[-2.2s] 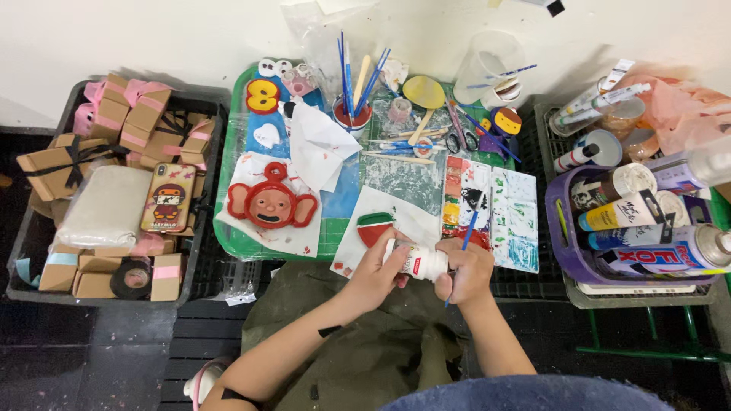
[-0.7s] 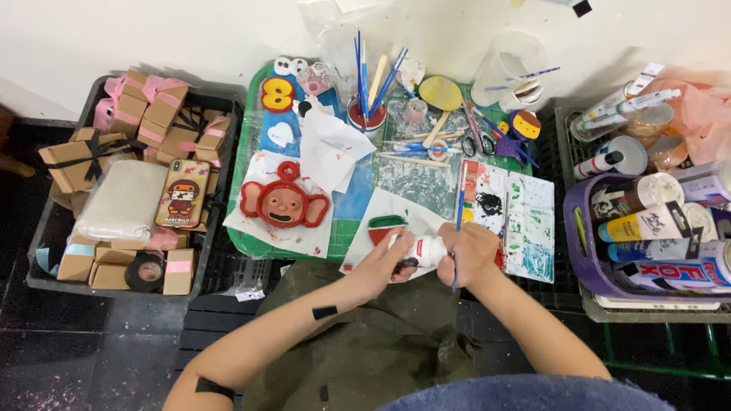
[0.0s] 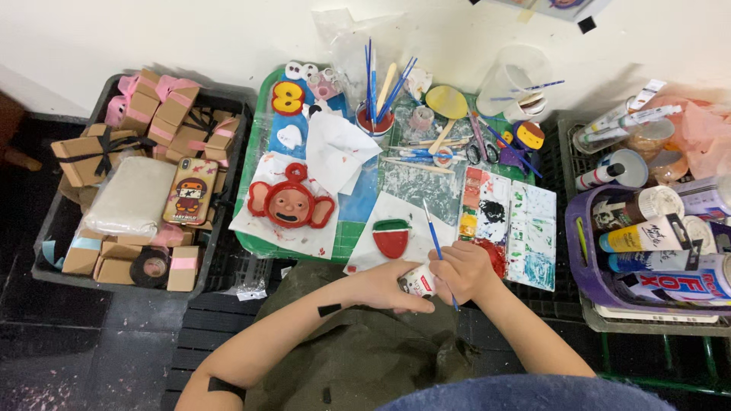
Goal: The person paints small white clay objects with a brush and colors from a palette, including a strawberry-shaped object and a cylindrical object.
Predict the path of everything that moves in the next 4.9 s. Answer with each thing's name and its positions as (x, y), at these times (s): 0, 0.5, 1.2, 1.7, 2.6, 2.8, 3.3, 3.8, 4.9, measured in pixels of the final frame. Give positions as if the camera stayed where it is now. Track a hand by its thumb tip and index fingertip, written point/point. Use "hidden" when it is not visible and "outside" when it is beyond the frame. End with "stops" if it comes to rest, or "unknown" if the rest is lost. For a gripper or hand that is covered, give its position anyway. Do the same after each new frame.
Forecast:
small white paint jar: (419, 281) (414, 283) (420, 266) (416, 293) (414, 281) (416, 278) (418, 282) (421, 236) (410, 228)
thin blue paintbrush: (440, 253) (428, 254) (467, 257) (435, 268) (435, 259) (438, 253) (428, 254) (442, 210) (428, 206)
left hand: (427, 306)/(431, 285) (415, 312)/(419, 287) (415, 292)/(416, 265) (406, 324)/(407, 311) (418, 304)/(417, 277) (422, 300)/(419, 273) (421, 312)/(420, 303) (434, 256)/(424, 227) (418, 250)/(418, 235)
right hand: (435, 277)/(437, 269) (430, 269)/(427, 268) (428, 265)/(445, 250) (417, 304)/(430, 280) (423, 273)/(428, 264) (422, 273)/(430, 258) (420, 260)/(421, 257) (427, 224)/(435, 218) (411, 230)/(422, 215)

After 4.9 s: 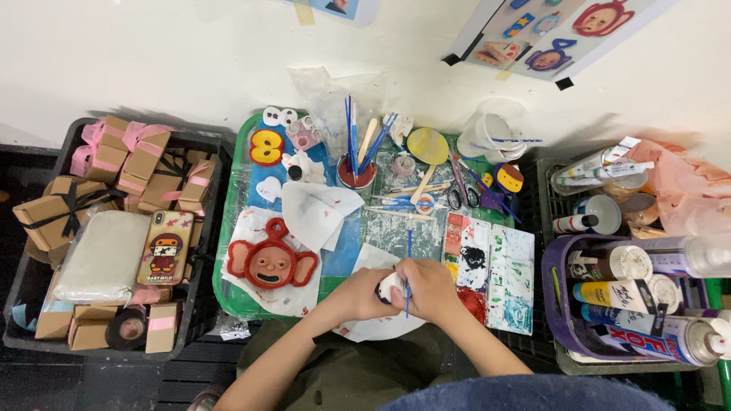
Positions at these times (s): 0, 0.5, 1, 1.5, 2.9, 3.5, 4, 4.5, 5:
small white paint jar: (391, 288) (379, 253) (356, 213) stops
thin blue paintbrush: (409, 265) (449, 260) (439, 280) (431, 271) (483, 262) (411, 171) (386, 164) (389, 168) hidden
red and green clay strawberry: (373, 292) (373, 292) (373, 292) (376, 290) (382, 269) stops
white paper towel with red paint dabs: (379, 297) (387, 296) (382, 295) (384, 294) (395, 273) stops
left hand: (398, 312)/(399, 291) (391, 269)/(380, 243) (370, 230)/(357, 201) (364, 252)/(363, 239) (362, 271)/(370, 251) stops
right hand: (391, 290)/(402, 275) (419, 284)/(436, 275) (424, 290)/(434, 288) (416, 277)/(426, 278) (488, 264)/(486, 260) (398, 173)/(404, 170) (369, 171)/(376, 170) (379, 166)/(383, 168) (404, 174)/(419, 160)

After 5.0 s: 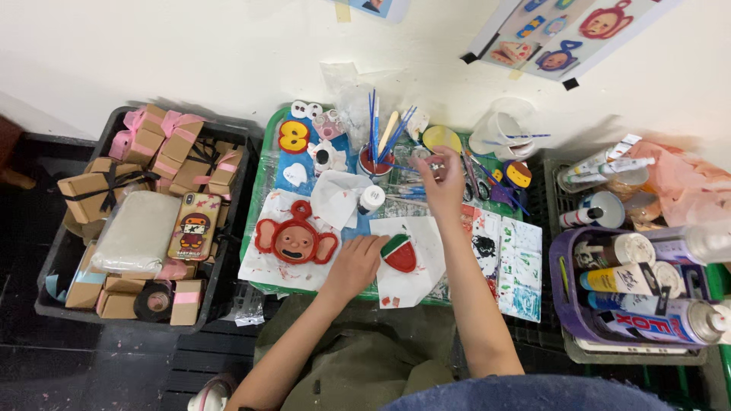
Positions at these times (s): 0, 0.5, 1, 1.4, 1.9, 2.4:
left hand: (376, 255)/(385, 236) (366, 257)/(375, 243) (367, 254)/(373, 245) (372, 252)/(375, 243) (371, 251)/(374, 243) (362, 243)/(364, 235)
right hand: (420, 162)/(434, 149) (432, 296)/(430, 289) (448, 280)/(446, 271) (432, 271)/(436, 272) (424, 255)/(431, 256) (443, 248)/(446, 245)

